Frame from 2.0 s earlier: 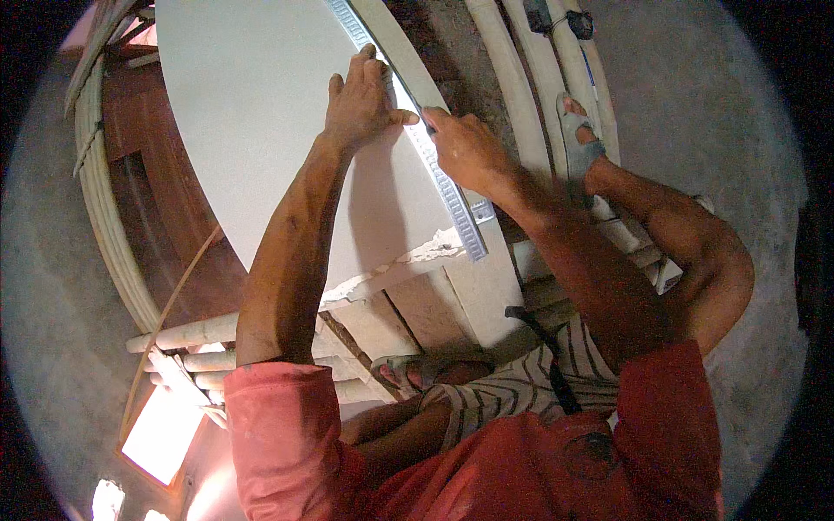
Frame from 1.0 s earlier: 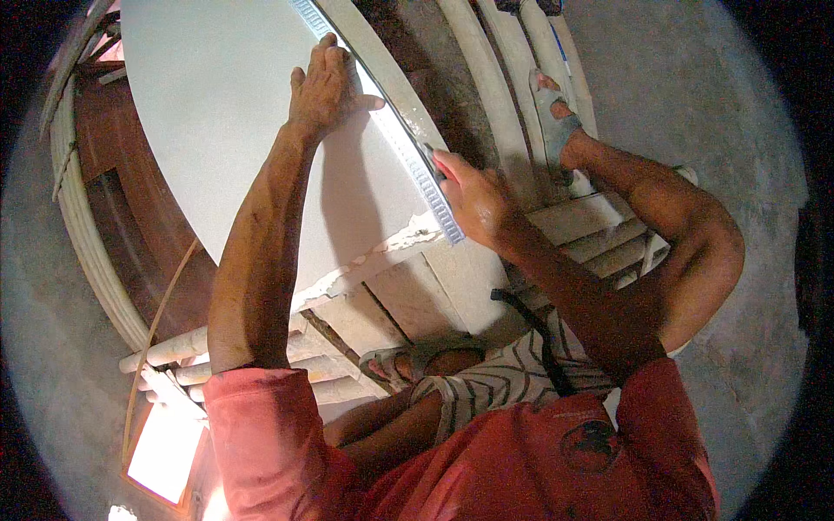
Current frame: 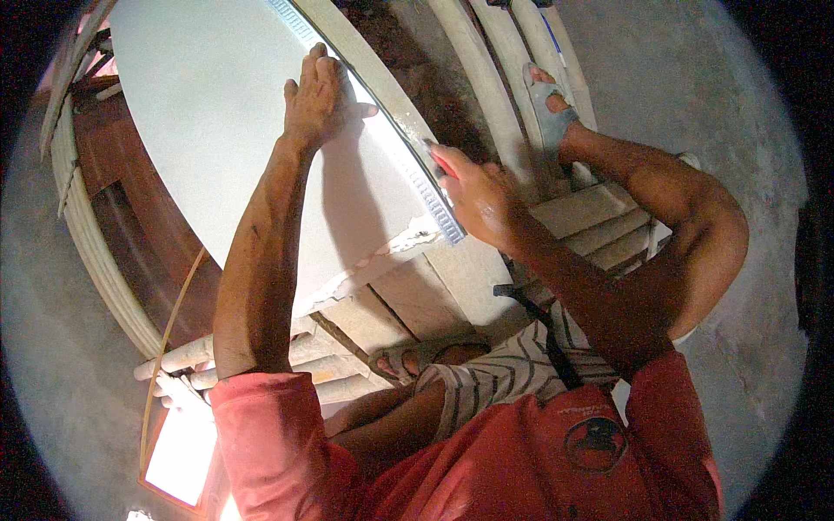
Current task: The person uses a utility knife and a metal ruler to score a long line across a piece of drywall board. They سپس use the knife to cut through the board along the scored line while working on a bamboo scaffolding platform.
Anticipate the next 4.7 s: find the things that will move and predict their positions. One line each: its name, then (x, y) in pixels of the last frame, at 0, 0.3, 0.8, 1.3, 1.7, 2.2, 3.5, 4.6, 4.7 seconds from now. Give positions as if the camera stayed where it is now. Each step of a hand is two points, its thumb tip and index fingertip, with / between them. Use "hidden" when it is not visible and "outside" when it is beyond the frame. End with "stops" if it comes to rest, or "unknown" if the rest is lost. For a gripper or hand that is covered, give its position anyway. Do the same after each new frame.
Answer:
red utility knife: (443, 164) (443, 192) (421, 151) (474, 229) (363, 48) (351, 59) (322, 31) (324, 21) (322, 21)
right hand: (452, 186)/(445, 160) (451, 208)/(441, 180) (433, 172)/(426, 144) (477, 231)/(465, 207) (367, 58)/(362, 38) (358, 65)/(352, 53) (326, 32)/(320, 25) (328, 27)/(326, 15) (323, 26)/(320, 14)

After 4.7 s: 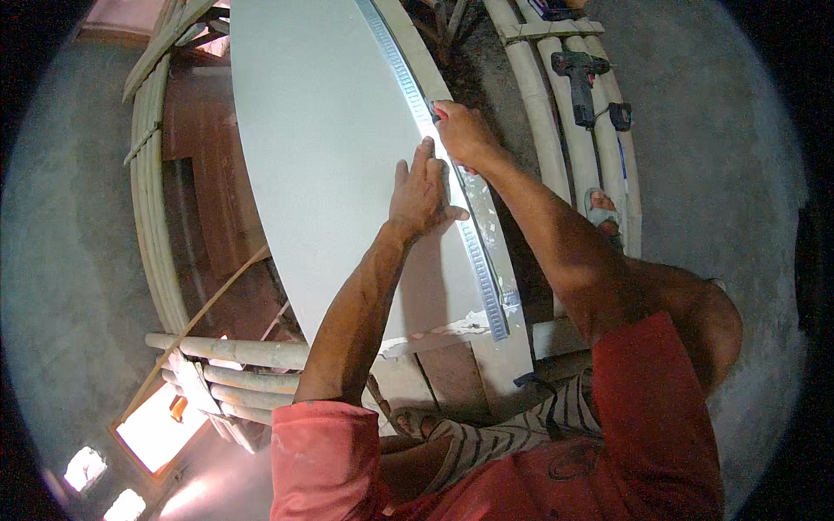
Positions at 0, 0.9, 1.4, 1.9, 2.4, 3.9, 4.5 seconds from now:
red utility knife: (440, 115) (523, 183) (455, 67) (435, 76) (426, 77) (406, 86) (444, 161)
left hand: (463, 217)/(440, 165) (480, 212)/(448, 155) (483, 205)/(454, 149) (464, 217)/(437, 169) (413, 127)/(403, 78) (417, 143)/(403, 87) (411, 142)/(401, 92)
right hand: (441, 121)/(439, 105) (504, 150)/(499, 134) (449, 81)/(449, 56) (425, 100)/(427, 75) (412, 105)/(429, 80) (403, 92)/(409, 77) (449, 167)/(442, 149)

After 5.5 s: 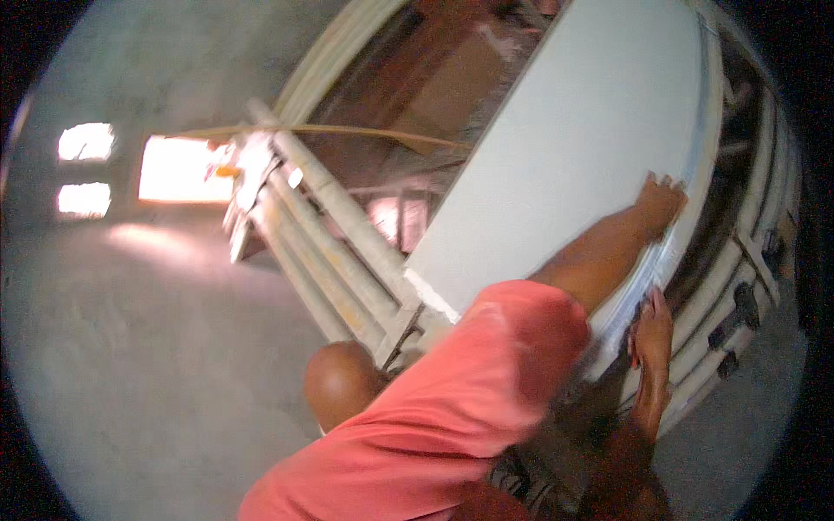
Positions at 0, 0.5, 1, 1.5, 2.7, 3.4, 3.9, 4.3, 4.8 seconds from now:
red utility knife: (639, 319) (598, 400) (634, 364) (611, 366) (558, 417) (589, 419) (711, 202) (700, 154) (696, 148)
left hand: (654, 237)/(675, 197) (664, 267)/(691, 225) (657, 243)/(684, 206) (660, 243)/(685, 202) (657, 235)/(682, 190) (653, 225)/(679, 189) (649, 241)/(677, 196) stops
right hand: (646, 305)/(641, 286) (599, 397)/(608, 378) (636, 365)/(640, 352) (612, 372)/(621, 355) (554, 428)/(566, 411) (581, 431)/(593, 415) (712, 210)/(713, 192) (702, 163)/(698, 147) (697, 156)/(697, 144)

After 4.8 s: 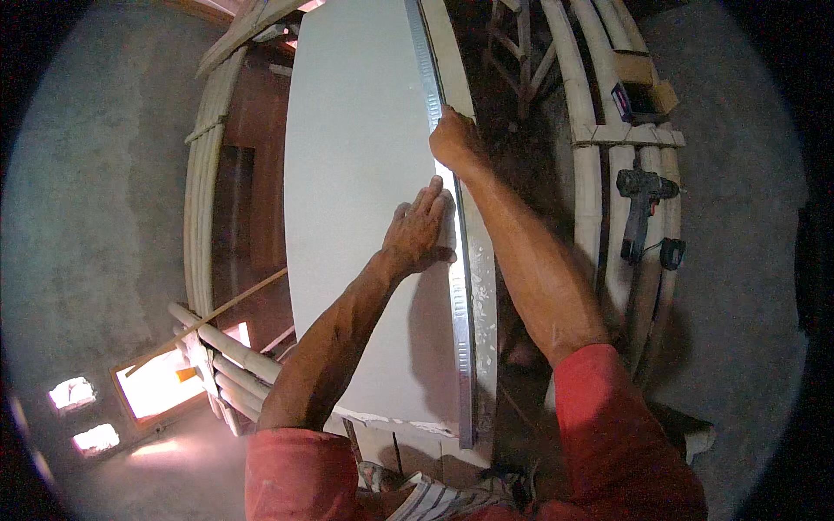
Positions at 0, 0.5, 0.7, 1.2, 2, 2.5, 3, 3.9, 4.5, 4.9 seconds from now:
red utility knife: (444, 120) (450, 147) (453, 167) (469, 226) (461, 213) (484, 226) (453, 193) (459, 180) (461, 228) (468, 195)
right hand: (447, 129)/(446, 114) (446, 162)/(452, 150) (446, 179)/(455, 162) (478, 225)/(475, 200) (464, 230)/(463, 198) (489, 243)/(483, 215) (452, 203)/(457, 183) (461, 196)/(465, 175) (464, 244)/(463, 210) (471, 214)/(473, 183)

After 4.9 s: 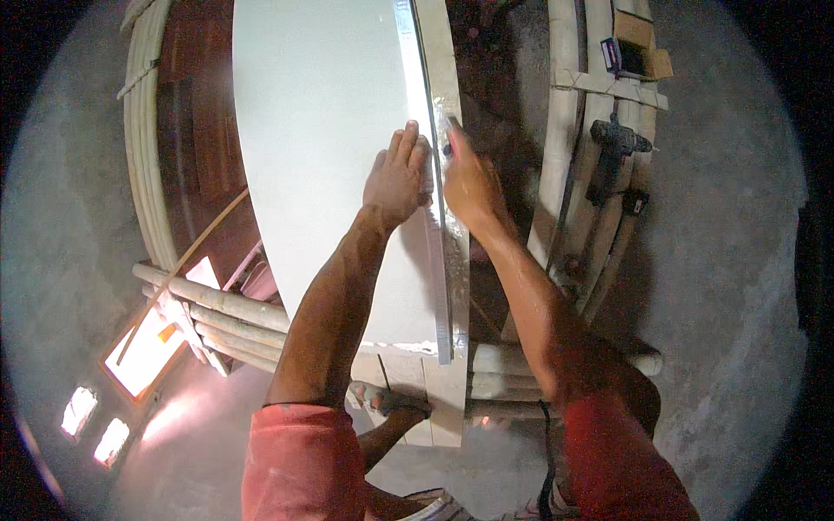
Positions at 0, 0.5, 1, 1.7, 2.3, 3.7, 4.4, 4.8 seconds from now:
red utility knife: (451, 142) (439, 125) (441, 170) (440, 125) (465, 158) (439, 151) (439, 39) (426, 48)
right hand: (453, 162)/(455, 129) (440, 134)/(442, 109) (444, 191)/(443, 159) (442, 135)/(437, 109) (467, 167)/(461, 138) (442, 162)/(438, 132) (442, 48)/(436, 28) (429, 55)/(424, 39)

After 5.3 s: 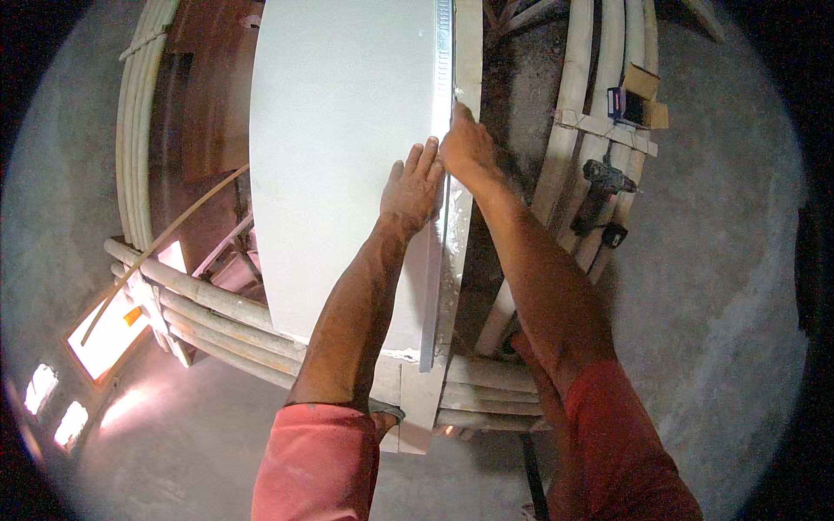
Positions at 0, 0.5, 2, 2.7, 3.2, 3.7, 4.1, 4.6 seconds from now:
red utility knife: (457, 113) (464, 90) (600, 295) (605, 495) (539, 107) (451, 3) stops
left hand: (431, 202)/(436, 157) (427, 206)/(437, 155) (430, 211)/(435, 151) (458, 161)/(459, 145) (433, 204)/(439, 152) (424, 219)/(428, 155) (426, 220)/(431, 156) (422, 106)/(427, 45)
right hand: (450, 125)/(457, 105) (469, 98)/(463, 79) (605, 264)/(592, 269) (602, 491)/(603, 488) (526, 120)/(536, 107) (436, 17)/(453, 3) (435, 20)/(456, 4) (436, 20)/(456, 9)

